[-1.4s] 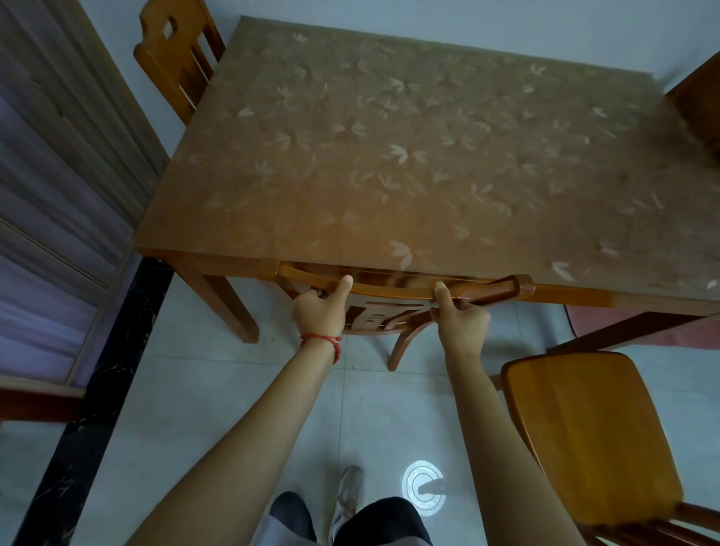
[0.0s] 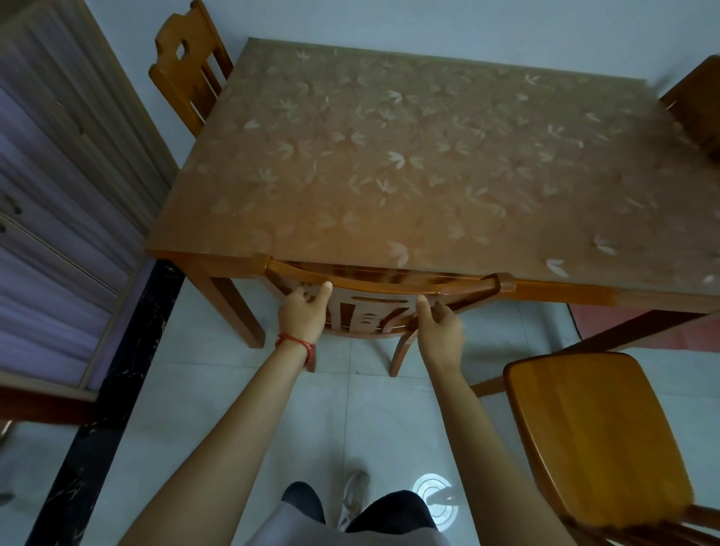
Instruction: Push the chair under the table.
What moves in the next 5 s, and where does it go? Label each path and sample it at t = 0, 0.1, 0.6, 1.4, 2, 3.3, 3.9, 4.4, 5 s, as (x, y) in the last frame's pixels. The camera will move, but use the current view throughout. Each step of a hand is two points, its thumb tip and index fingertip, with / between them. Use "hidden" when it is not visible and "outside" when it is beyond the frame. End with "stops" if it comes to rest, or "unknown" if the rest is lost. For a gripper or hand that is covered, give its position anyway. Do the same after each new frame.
wooden chair with slatted back: (371, 307) (384, 317) stops
wooden chair with slatted back: (608, 456) (608, 456) (608, 456) (608, 456) (608, 456) (608, 456) (608, 456) (619, 468) (609, 458)
left hand: (328, 280)/(323, 294) (332, 298)/(312, 291) (373, 406)/(368, 356) outside outside outside outside outside outside
right hand: (421, 295)/(414, 312) (422, 310)/(421, 321) (448, 441)/(486, 422) outside outside outside outside outside outside

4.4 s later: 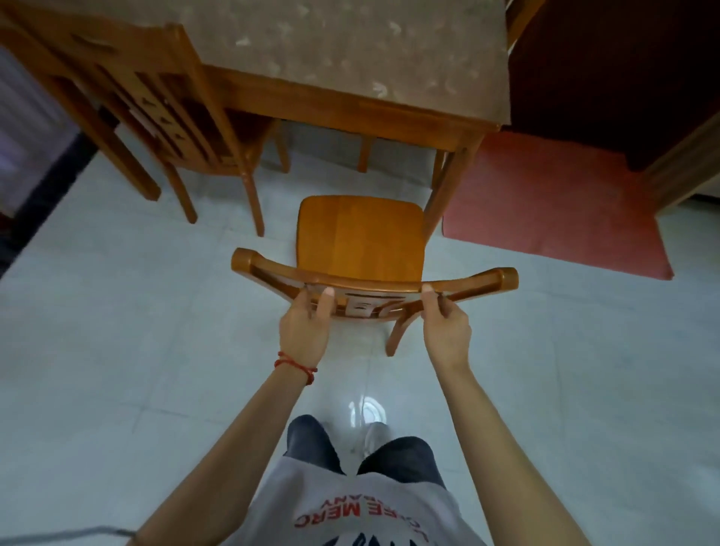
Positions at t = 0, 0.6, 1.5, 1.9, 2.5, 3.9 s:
wooden chair with slatted back: (362, 276) (363, 270) (349, 211) (350, 192) (353, 177) (357, 172)
left hand: (326, 288)/(331, 302) (328, 255)/(329, 275) (303, 144)/(302, 166) (308, 103)/(306, 124) (317, 59)/(315, 82) (310, 56)/(308, 79)
right hand: (426, 286)/(415, 298) (426, 261)/(418, 282) (384, 157)/(377, 176) (381, 116)/(374, 139) (384, 74)/(377, 89) (378, 72)/(373, 89)

